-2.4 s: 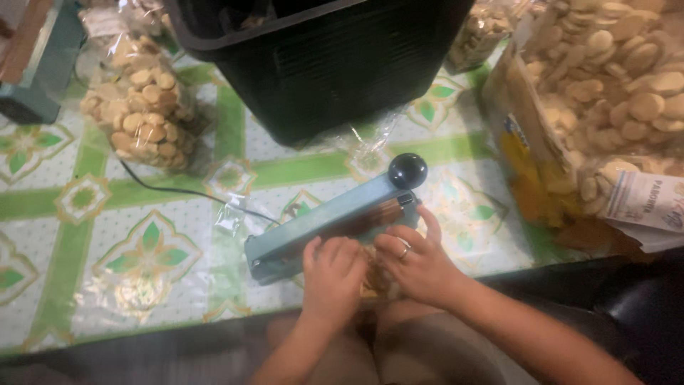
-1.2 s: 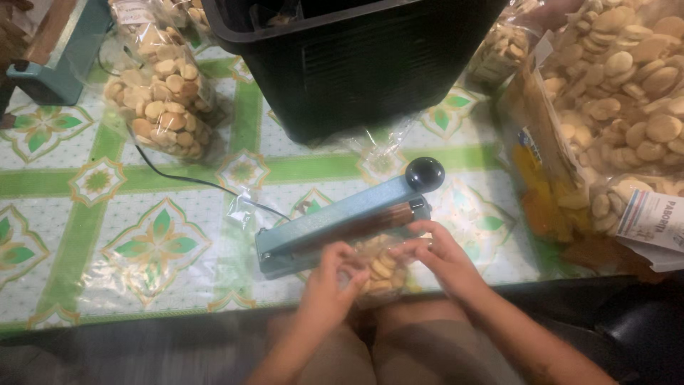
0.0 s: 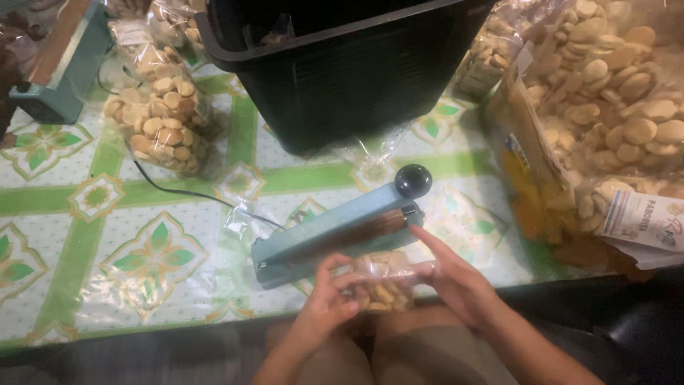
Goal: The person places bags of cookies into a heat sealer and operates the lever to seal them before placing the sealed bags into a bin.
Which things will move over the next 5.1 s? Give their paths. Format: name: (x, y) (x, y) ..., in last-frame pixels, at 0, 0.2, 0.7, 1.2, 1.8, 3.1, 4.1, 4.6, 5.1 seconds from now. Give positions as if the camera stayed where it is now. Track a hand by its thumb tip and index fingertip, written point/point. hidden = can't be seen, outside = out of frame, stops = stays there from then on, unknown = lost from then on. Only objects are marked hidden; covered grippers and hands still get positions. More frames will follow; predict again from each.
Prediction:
small clear bag of cookies: (384, 283) (384, 280) (385, 286) (425, 273) (486, 68) (484, 80) stops
small clear bag of cookies: (270, 31) (270, 31) (270, 31) (270, 31) (270, 31) (307, 92) (379, 58) (557, 255) (465, 240)
black plastic bin: (344, 56) (344, 56) (344, 56) (344, 56) (344, 56) outside (358, 27) stops
left hand: (358, 307)/(347, 259) (361, 310)/(347, 258) (358, 311)/(349, 260) (352, 311)/(345, 275) (353, 311)/(356, 290) (301, 102)/(304, 75) outside (530, 229)/(593, 202) (392, 228)/(396, 208)
right hand: (445, 261)/(413, 231) (449, 264)/(415, 231) (458, 253)/(415, 232) (471, 236)/(457, 211) (470, 106)/(490, 89) (406, 89)/(405, 70) (431, 170)/(484, 27) (507, 268)/(590, 233) (445, 263)/(499, 233)

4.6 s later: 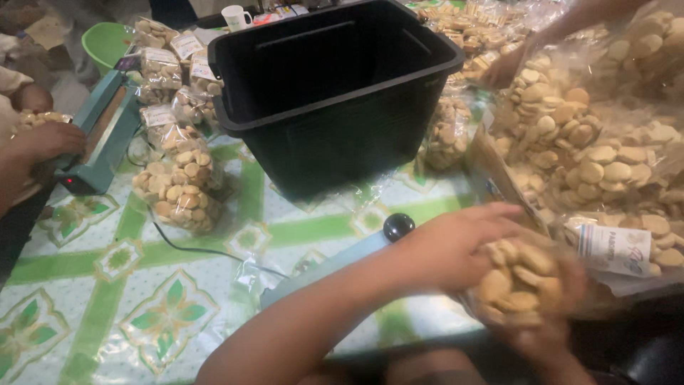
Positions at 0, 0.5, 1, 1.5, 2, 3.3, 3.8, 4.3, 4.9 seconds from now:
small clear bag of cookies: (517, 280) (455, 277) (446, 287) (393, 306) (383, 309) (376, 311) (378, 321) (379, 315) (382, 307)
left hand: (480, 257)/(527, 231) (376, 266)/(378, 247) (385, 344)/(367, 293) (391, 348)/(358, 288) (396, 355)/(344, 291) (348, 293)/(342, 295) (368, 352)/(360, 307) (372, 329)/(356, 301) (376, 323)/(371, 299)
right hand: (479, 296)/(541, 259) (438, 301)/(485, 269) (433, 318)/(475, 280) (427, 336)/(433, 288) (417, 331)/(409, 286) (388, 287)/(386, 285) (401, 344)/(387, 303) (394, 325)/(386, 305) (397, 314)/(392, 306)

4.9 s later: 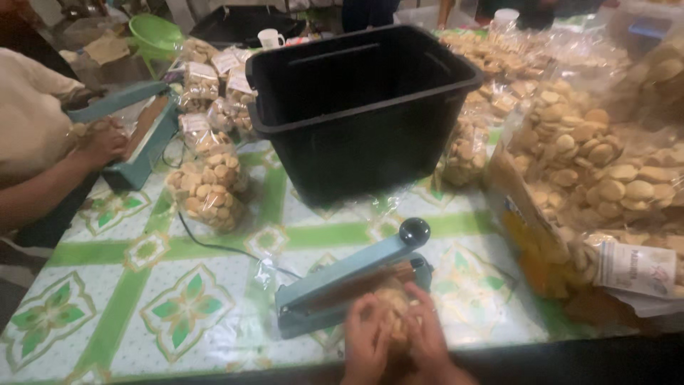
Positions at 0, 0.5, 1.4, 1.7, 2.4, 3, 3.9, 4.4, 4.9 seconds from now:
small clear bag of cookies: (394, 310) (397, 325) (398, 322) (395, 325) (397, 317) (395, 323) (396, 317) (397, 321) (399, 323)
left hand: (388, 323)/(384, 300) (384, 318)/(388, 306) (389, 316)/(385, 314) (382, 312)/(383, 304) (392, 315)/(385, 305) (392, 312)/(386, 308) (378, 313)/(372, 309) (392, 321)/(382, 309) (384, 318)/(378, 311)
right hand: (409, 318)/(404, 310) (415, 328)/(416, 323) (409, 314)/(408, 309) (407, 315)/(404, 308) (414, 311)/(415, 308) (401, 315)/(399, 309) (412, 312)/(415, 306) (412, 312)/(414, 306) (415, 315)/(414, 312)

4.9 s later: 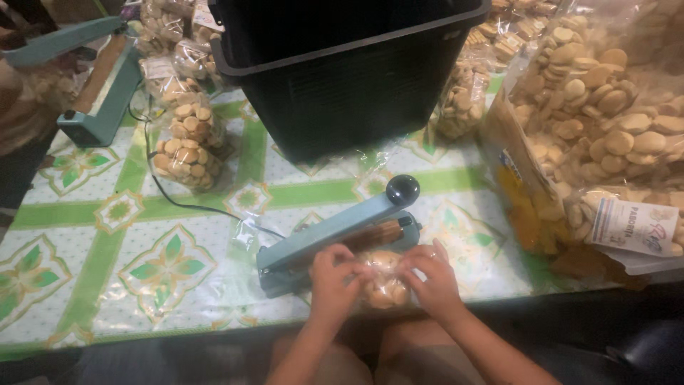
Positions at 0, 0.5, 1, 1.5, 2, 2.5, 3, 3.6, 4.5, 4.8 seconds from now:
small clear bag of cookies: (385, 280) (384, 286) (404, 284) (405, 284) (404, 290) (401, 289) (395, 284) stops
teal heat sealer with black knob: (337, 242) (337, 242) (337, 242) (337, 242) (337, 242) (345, 236) (350, 244) (348, 251) (340, 256) (341, 256)
left hand: (369, 276)/(364, 269) (360, 266)/(360, 262) (363, 254)/(357, 265) (356, 232)/(352, 234) (365, 231)/(367, 233) (370, 232)/(364, 233) (371, 227)/(365, 229) (364, 233)/(372, 228) (372, 267)/(382, 265) (373, 263)/(386, 264)
right hand: (401, 273)/(400, 269) (398, 262)/(402, 254) (385, 239)/(382, 232) (383, 237)/(388, 231) (392, 235)/(390, 233) (366, 204)/(376, 191) (365, 209)/(382, 201) (377, 204)/(380, 203) (387, 205)/(384, 199) (388, 207)/(387, 201)

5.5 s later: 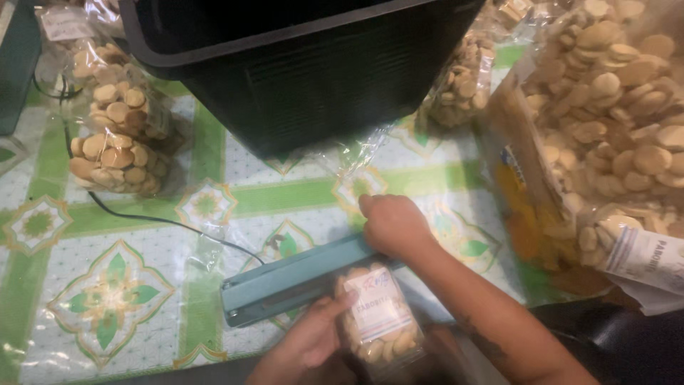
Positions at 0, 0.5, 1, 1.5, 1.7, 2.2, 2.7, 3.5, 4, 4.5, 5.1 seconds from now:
small clear bag of cookies: (379, 315) (378, 315) (374, 324) (366, 325) (361, 345) (365, 334) (369, 326) (373, 320) stops
left hand: (351, 295)/(371, 294) (353, 295)/(371, 293) (364, 318)/(368, 294) (368, 367)/(341, 295) (349, 342)/(344, 299) (343, 311)/(348, 294) (347, 305)/(353, 288) (349, 301)/(350, 284) stops
right hand: (374, 221)/(373, 215) (376, 222)/(376, 216) (362, 208)/(365, 204) (402, 325)/(408, 307) (401, 273)/(402, 255) (360, 253)/(364, 236) (343, 233)/(359, 230) (347, 232)/(358, 227) (371, 222)/(360, 208) (373, 219)/(361, 205) (365, 220)/(356, 206)

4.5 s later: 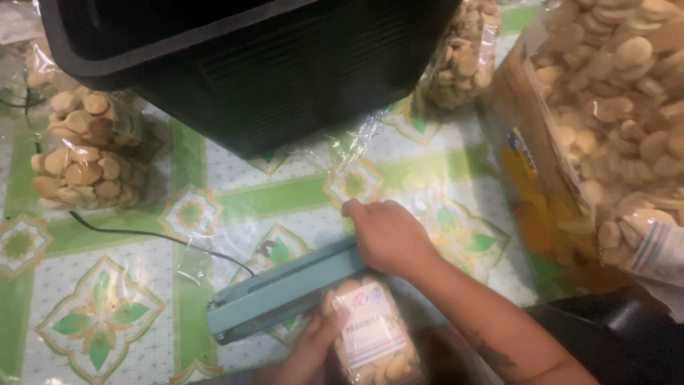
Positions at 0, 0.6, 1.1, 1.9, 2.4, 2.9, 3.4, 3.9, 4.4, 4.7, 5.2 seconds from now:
small clear bag of cookies: (371, 332) (371, 331) (366, 328) (352, 357) (351, 364) (350, 372) (349, 363) (348, 357) outside outside (477, 150)
left hand: (342, 313)/(349, 289) (342, 313)/(351, 293) (367, 367)/(334, 295) (345, 356)/(340, 351) (341, 364)/(332, 363) (332, 364)/(330, 358) (324, 363)/(325, 356) (316, 360)/(307, 339) outside/(310, 363) outside (175, 199)/(178, 175)
right hand: (365, 226)/(352, 212) (358, 228)/(347, 212) (373, 331)/(374, 342) (359, 344)/(351, 341) (369, 358)/(366, 353) (358, 362)/(347, 351) (383, 347)/(370, 341) (399, 331)/(383, 307) (412, 376)/(383, 319) outside/(404, 358) (497, 154)/(495, 144)

